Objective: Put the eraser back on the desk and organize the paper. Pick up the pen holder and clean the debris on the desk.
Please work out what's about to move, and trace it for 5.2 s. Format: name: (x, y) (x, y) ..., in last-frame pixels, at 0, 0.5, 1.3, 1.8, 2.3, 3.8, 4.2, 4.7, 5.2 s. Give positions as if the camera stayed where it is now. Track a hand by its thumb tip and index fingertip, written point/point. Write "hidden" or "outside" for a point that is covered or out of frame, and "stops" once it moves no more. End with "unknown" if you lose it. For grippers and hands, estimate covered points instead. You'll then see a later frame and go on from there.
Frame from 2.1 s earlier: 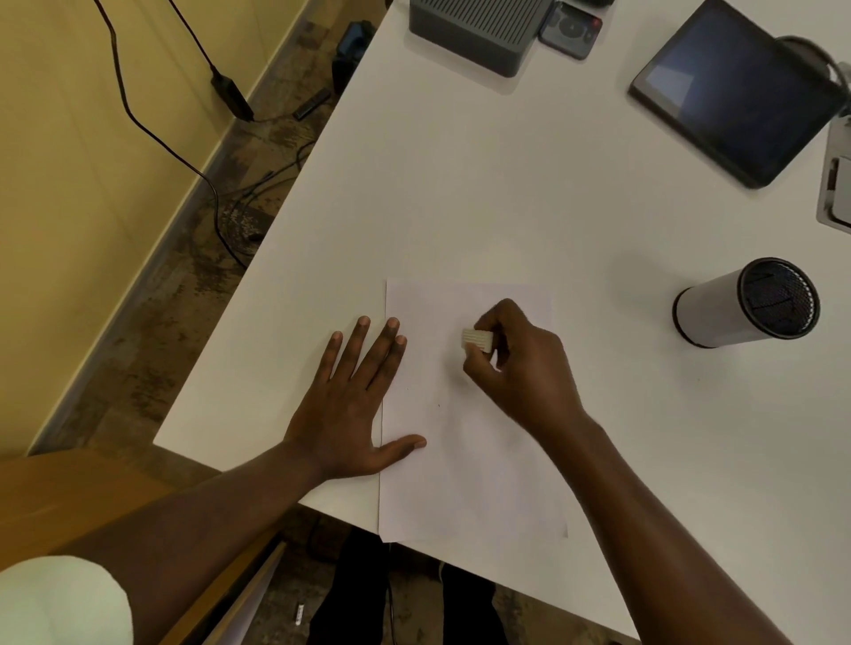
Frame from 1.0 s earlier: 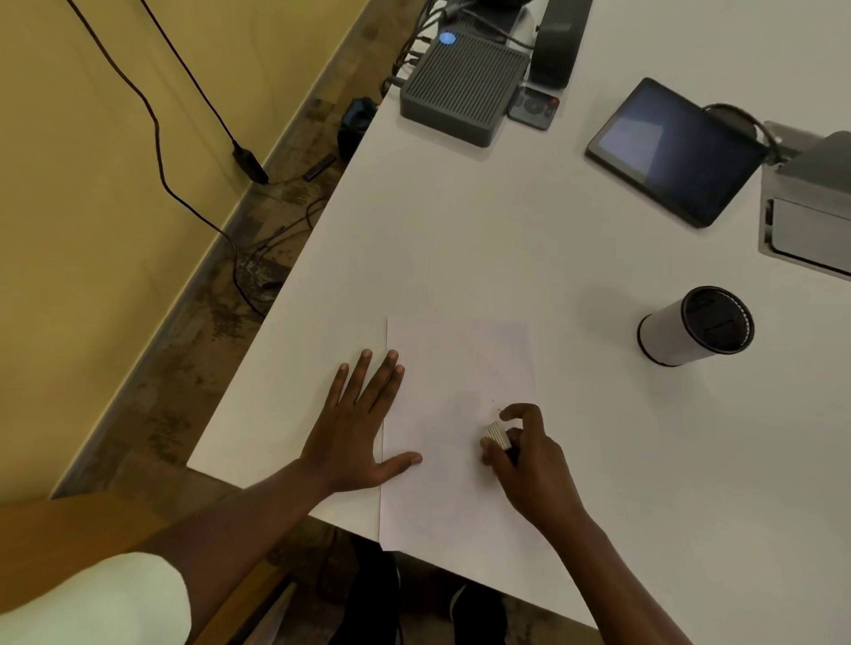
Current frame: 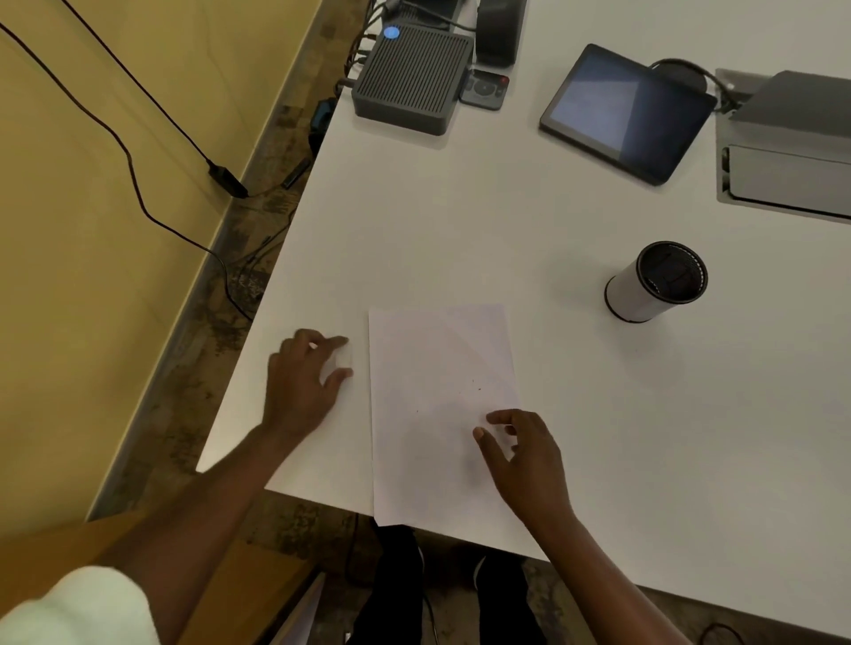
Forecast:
small white eraser: (388, 374) (328, 350) stops
white sheet of paper: (444, 410) (444, 410) (465, 434) (466, 437) (444, 431) (443, 407) (423, 336) (434, 341) (427, 322)
left hand: (343, 375)/(338, 343) (342, 373)/(322, 338) (418, 406)/(407, 419) (443, 398)/(437, 382) (435, 390)/(429, 369) (430, 356)/(427, 349) (388, 310)/(376, 315) (434, 345)/(404, 288) (466, 379)/(426, 331)
right hand: (478, 431)/(489, 420) (461, 473)/(477, 436) (465, 504)/(492, 460) (420, 491)/(452, 432) (417, 492)/(462, 439) (480, 472)/(522, 428) (579, 475)/(589, 447) (652, 389)/(685, 355) (645, 315)/(667, 297)

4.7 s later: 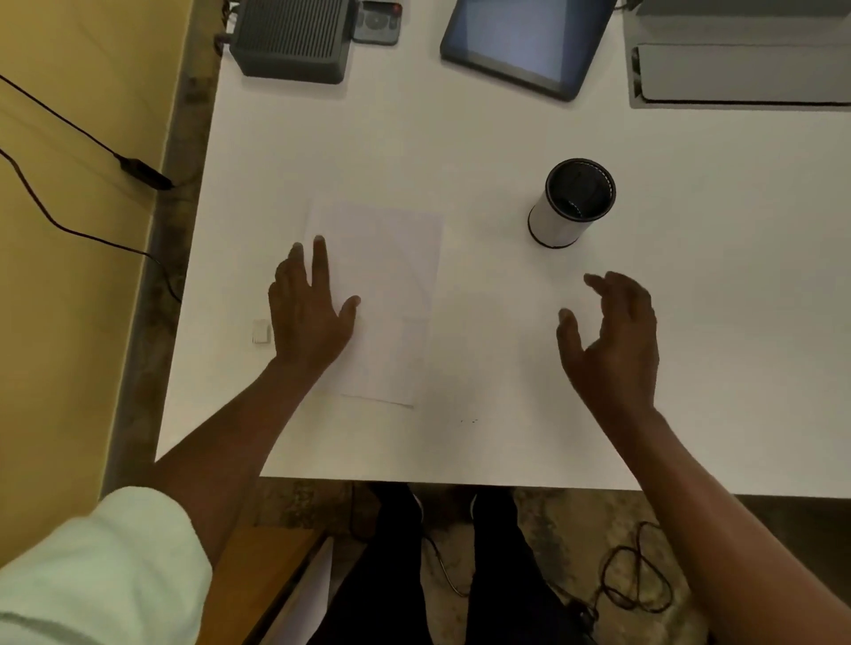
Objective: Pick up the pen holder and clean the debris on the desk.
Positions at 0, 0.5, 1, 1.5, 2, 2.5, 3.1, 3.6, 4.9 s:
black and white cylindrical pen holder: (572, 203) (572, 203) (502, 278) (415, 479) (420, 540) (432, 499) (427, 493) (423, 496) (415, 499)
left hand: (363, 306)/(321, 254) (401, 333)/(357, 294) (459, 372)/(396, 310) (456, 504)/(385, 451) (455, 568)/(404, 525) (466, 524)/(413, 487) (460, 514)/(407, 477) (450, 510)/(405, 478) (449, 506)/(402, 470)
right hand: (567, 309)/(593, 271) (562, 238)/(582, 216) (508, 324)/(515, 311) (473, 488)/(455, 401) (473, 482)/(473, 402) (458, 478)/(451, 403) (465, 487)/(474, 408) (434, 529)/(431, 446) (440, 542)/(423, 463)

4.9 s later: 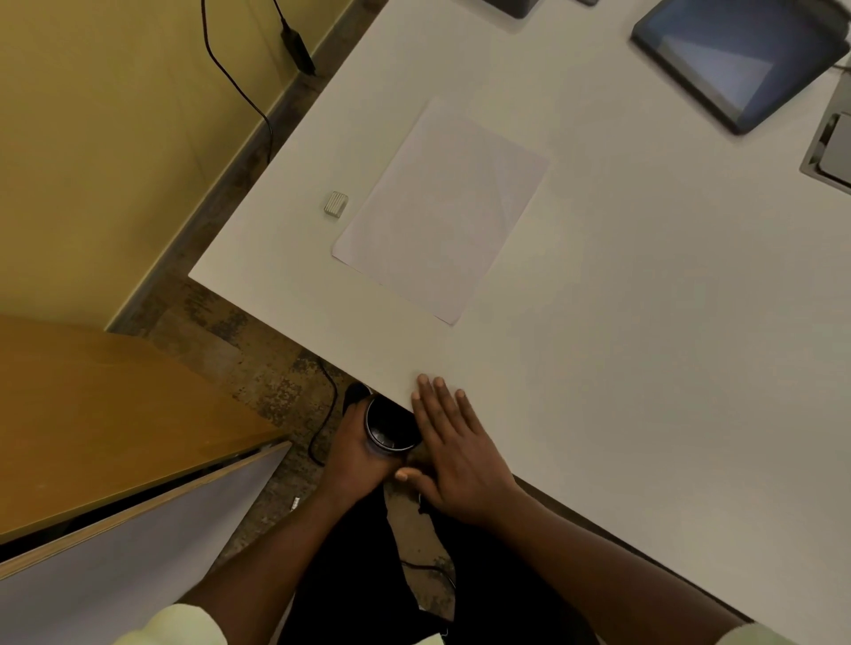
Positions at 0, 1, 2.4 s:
black and white cylindrical pen holder: (391, 426) (370, 451) (672, 250)
left hand: (419, 447)/(392, 396) (393, 498)/(377, 410) (469, 290)/(455, 233)
right hand: (398, 466)/(418, 392) (419, 482)/(395, 449) (654, 292)/(692, 264)

